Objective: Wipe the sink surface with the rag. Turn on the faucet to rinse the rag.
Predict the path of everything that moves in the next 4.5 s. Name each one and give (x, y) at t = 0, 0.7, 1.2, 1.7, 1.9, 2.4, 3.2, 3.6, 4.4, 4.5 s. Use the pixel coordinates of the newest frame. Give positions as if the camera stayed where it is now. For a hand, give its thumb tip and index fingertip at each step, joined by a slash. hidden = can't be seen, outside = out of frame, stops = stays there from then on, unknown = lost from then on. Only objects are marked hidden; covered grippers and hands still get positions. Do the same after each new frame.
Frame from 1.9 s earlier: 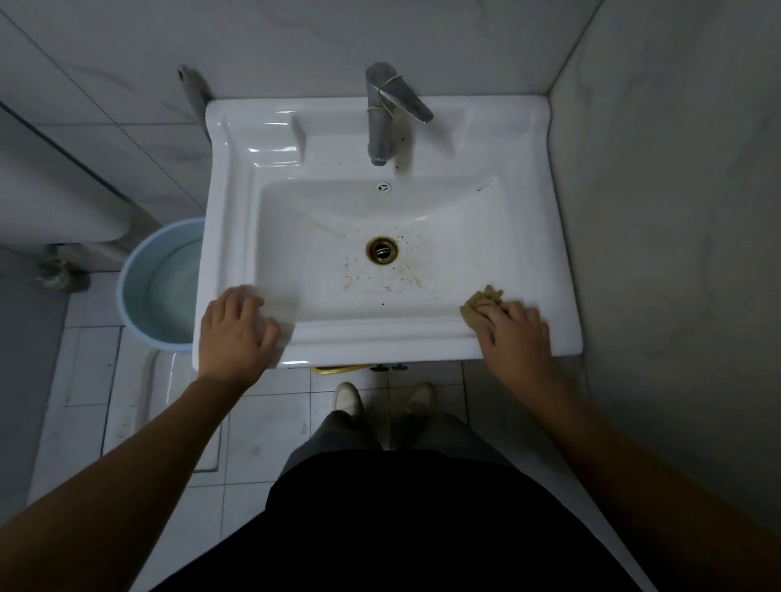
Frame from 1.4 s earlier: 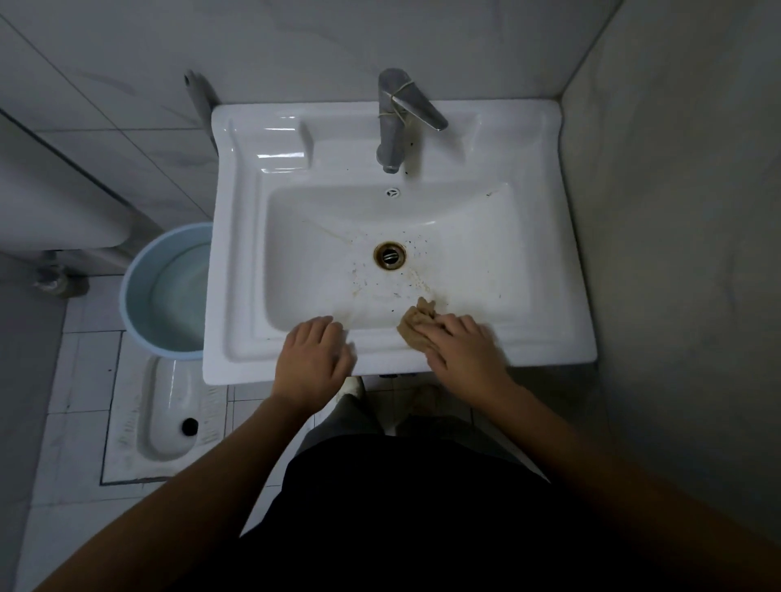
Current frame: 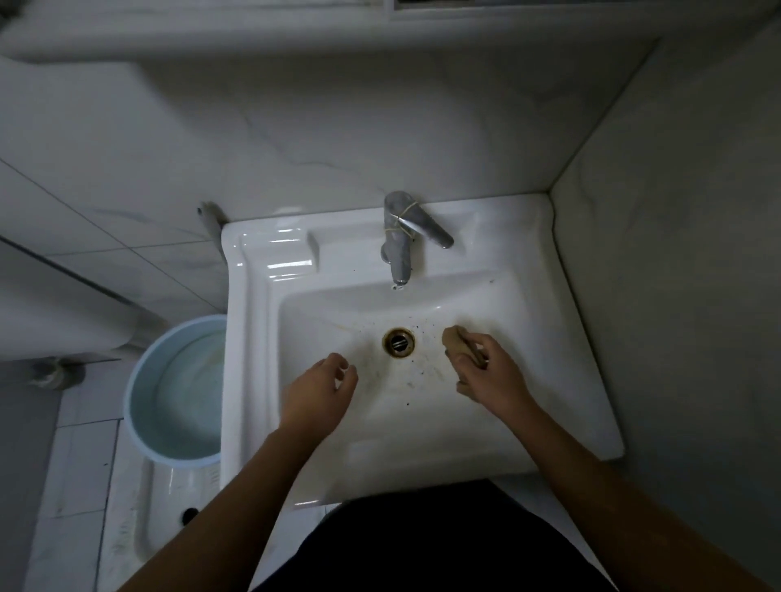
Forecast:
brown rag: (461, 347) (460, 325) (465, 313) (464, 309) (460, 313) (406, 319) (400, 314) (404, 307) (405, 339) (398, 338)
left hand: (352, 366)/(347, 372) (450, 238)/(412, 201) (455, 239)/(410, 211) (446, 218)/(404, 203) (442, 223)/(408, 197) (357, 330)/(361, 338) (390, 300)/(392, 299) (377, 296)/(379, 305) (399, 321)/(400, 323) (394, 318)/(399, 322)
right hand: (457, 353)/(461, 334) (457, 334)/(457, 311) (463, 322)/(463, 300) (461, 319)/(461, 294) (459, 321)/(458, 298) (399, 315)/(401, 304) (408, 300)/(407, 304) (410, 281)/(412, 283) (414, 317)/(406, 307) (412, 320)/(408, 311)

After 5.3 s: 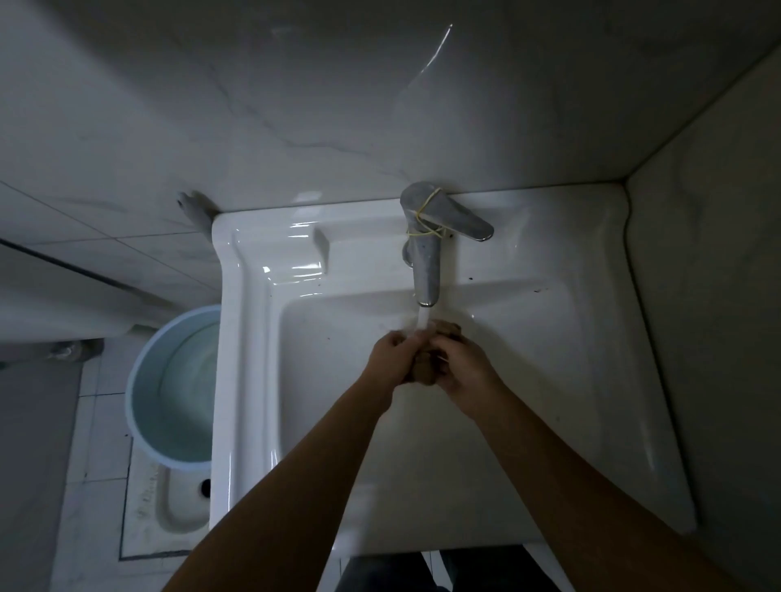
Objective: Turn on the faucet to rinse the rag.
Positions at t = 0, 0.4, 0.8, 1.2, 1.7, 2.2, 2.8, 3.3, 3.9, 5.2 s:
brown rag: (427, 358) (419, 358) (431, 351) (424, 360) (420, 344) (421, 362) (416, 330) (412, 352) (417, 342) (418, 353)
left hand: (427, 326)/(424, 341) (397, 337)/(404, 336) (425, 333)/(407, 336) (402, 344)/(407, 355) (365, 347)/(381, 340) (408, 332)/(409, 334) (350, 331)/(359, 323) (406, 325)/(422, 332) (383, 330)/(396, 335) (412, 320)/(424, 331)
right hand: (422, 337)/(418, 332) (443, 321)/(431, 326) (431, 342)/(420, 336) (428, 333)/(418, 337) (454, 312)/(450, 322) (425, 343)/(422, 341) (465, 309)/(461, 299) (436, 330)/(430, 330) (433, 333)/(425, 327) (426, 320)/(423, 338)

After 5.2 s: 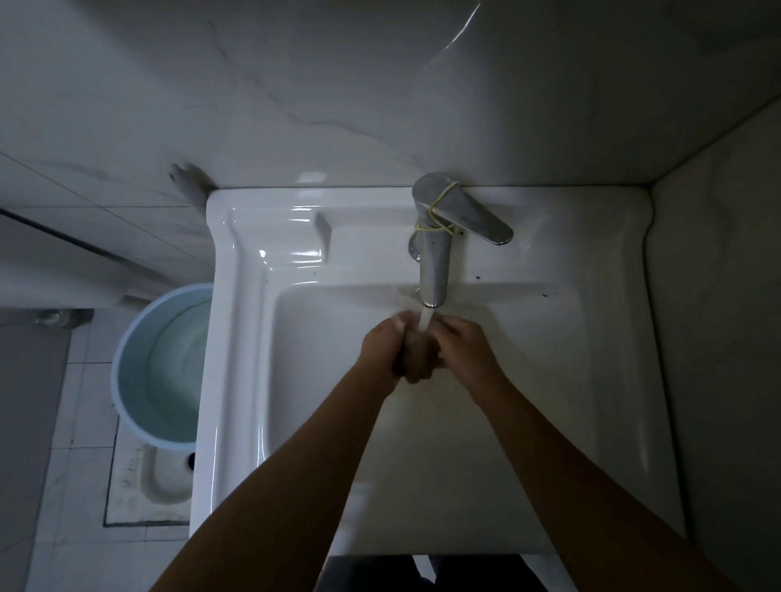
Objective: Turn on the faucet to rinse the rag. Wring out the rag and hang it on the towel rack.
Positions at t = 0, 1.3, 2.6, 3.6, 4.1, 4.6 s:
brown rag: (416, 352) (419, 341) (386, 391) (401, 366) (402, 387) (412, 367)
left hand: (413, 316)/(424, 328) (408, 357)/(412, 333) (383, 368)/(396, 368) (401, 387)/(402, 383) (390, 418)/(392, 403) (407, 370)/(393, 352)
right hand: (427, 319)/(423, 337) (450, 325)/(445, 328) (484, 297)/(460, 327) (423, 363)/(410, 317) (398, 402)/(413, 394) (412, 398)/(433, 393)

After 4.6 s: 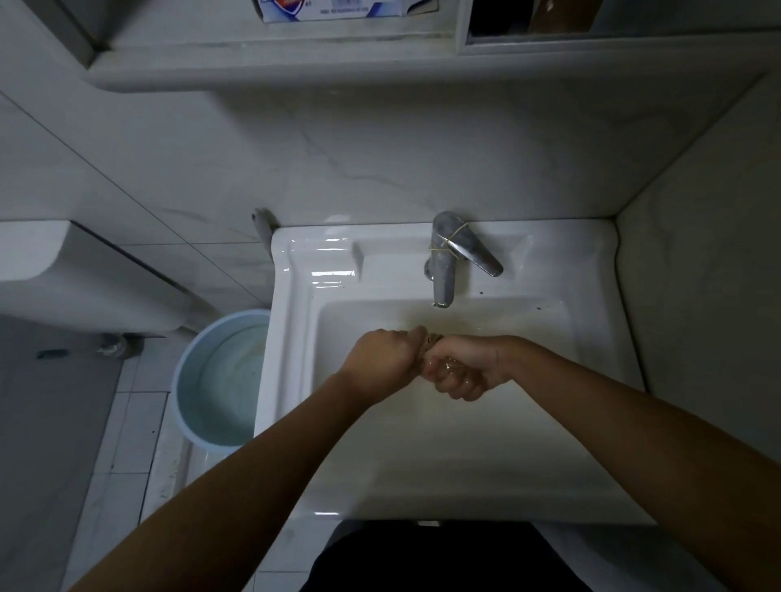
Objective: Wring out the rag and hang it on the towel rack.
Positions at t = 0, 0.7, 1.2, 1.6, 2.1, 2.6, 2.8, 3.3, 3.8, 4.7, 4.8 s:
brown rag: (428, 350) (427, 372) (434, 367) (429, 368) (442, 405) (421, 430) (433, 432) (417, 510) (387, 537) outside outside
left hand: (425, 355)/(414, 343) (411, 379)/(407, 371) (422, 369)/(423, 352) (419, 373)/(410, 360) (440, 416)/(434, 411) (423, 443)/(396, 423) (440, 442)/(407, 409) (363, 474)/(373, 469) outside outside outside
right hand: (429, 373)/(445, 367) (420, 368)/(444, 373) (430, 402)/(448, 398) (427, 388)/(445, 388) (439, 424)/(451, 404) (447, 435)/(454, 394) (439, 457)/(433, 405) (404, 494)/(411, 484) (376, 534)/(381, 529) outside outside

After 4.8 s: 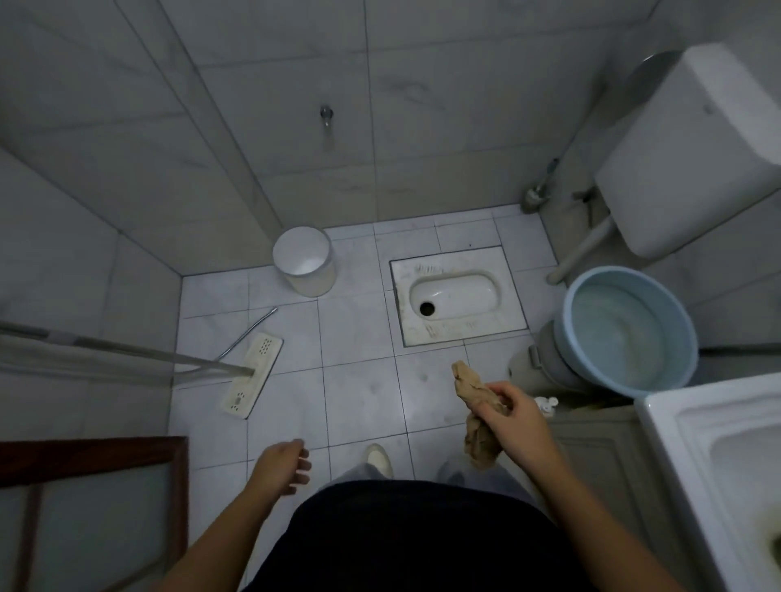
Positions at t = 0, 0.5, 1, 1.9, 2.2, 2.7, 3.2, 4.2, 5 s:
brown rag: (480, 411) (448, 290) (440, 190) (520, 191) (543, 164) (616, 65) outside outside outside
left hand: (302, 444)/(310, 462) (304, 316)/(310, 327) (287, 242)/(293, 254) (417, 141)/(412, 149) (432, 121)/(428, 127) (587, 54)/(586, 54) outside outside outside
right hand: (471, 401)/(476, 397) (441, 281)/(445, 282) (436, 181)/(439, 183) (526, 184)/(526, 188) (546, 155)/(550, 159) (628, 56)/(632, 62) outside outside outside

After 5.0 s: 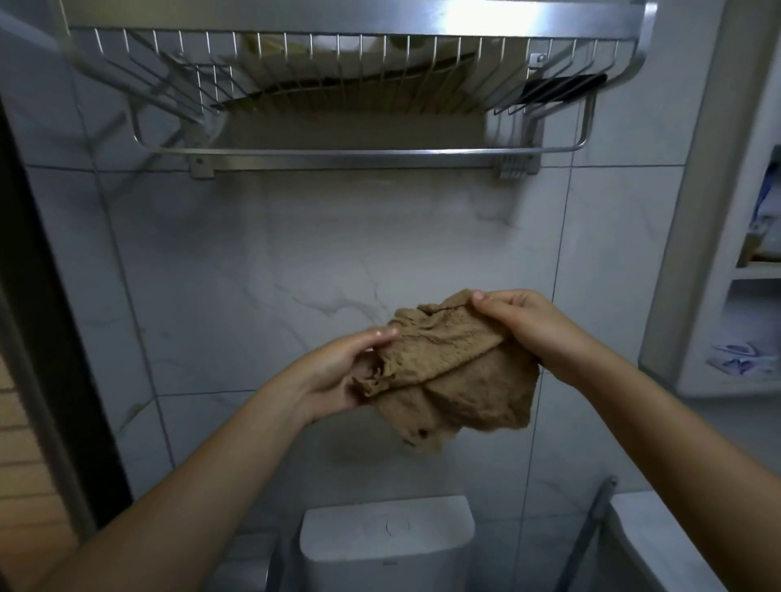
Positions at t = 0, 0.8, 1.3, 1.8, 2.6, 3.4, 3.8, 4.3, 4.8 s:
brown rag: (449, 369) (444, 222) (441, 198) (437, 219) (443, 211) (464, 209) (478, 204) (475, 202) (470, 201)
left hand: (402, 335)/(419, 344) (414, 167)/(406, 148) (396, 132)/(381, 140) (383, 143)/(358, 167) (408, 148)/(393, 176) (413, 131)/(403, 152) (418, 150)/(410, 149) (393, 163)/(385, 146) (422, 164)/(415, 175)
right hand: (466, 294)/(463, 327) (521, 109)/(519, 113) (503, 115)/(504, 120) (495, 152)/(486, 152) (482, 153)/(480, 164) (519, 163)/(509, 149) (544, 167)/(530, 144) (529, 178)/(525, 136) (523, 191)/(526, 142)

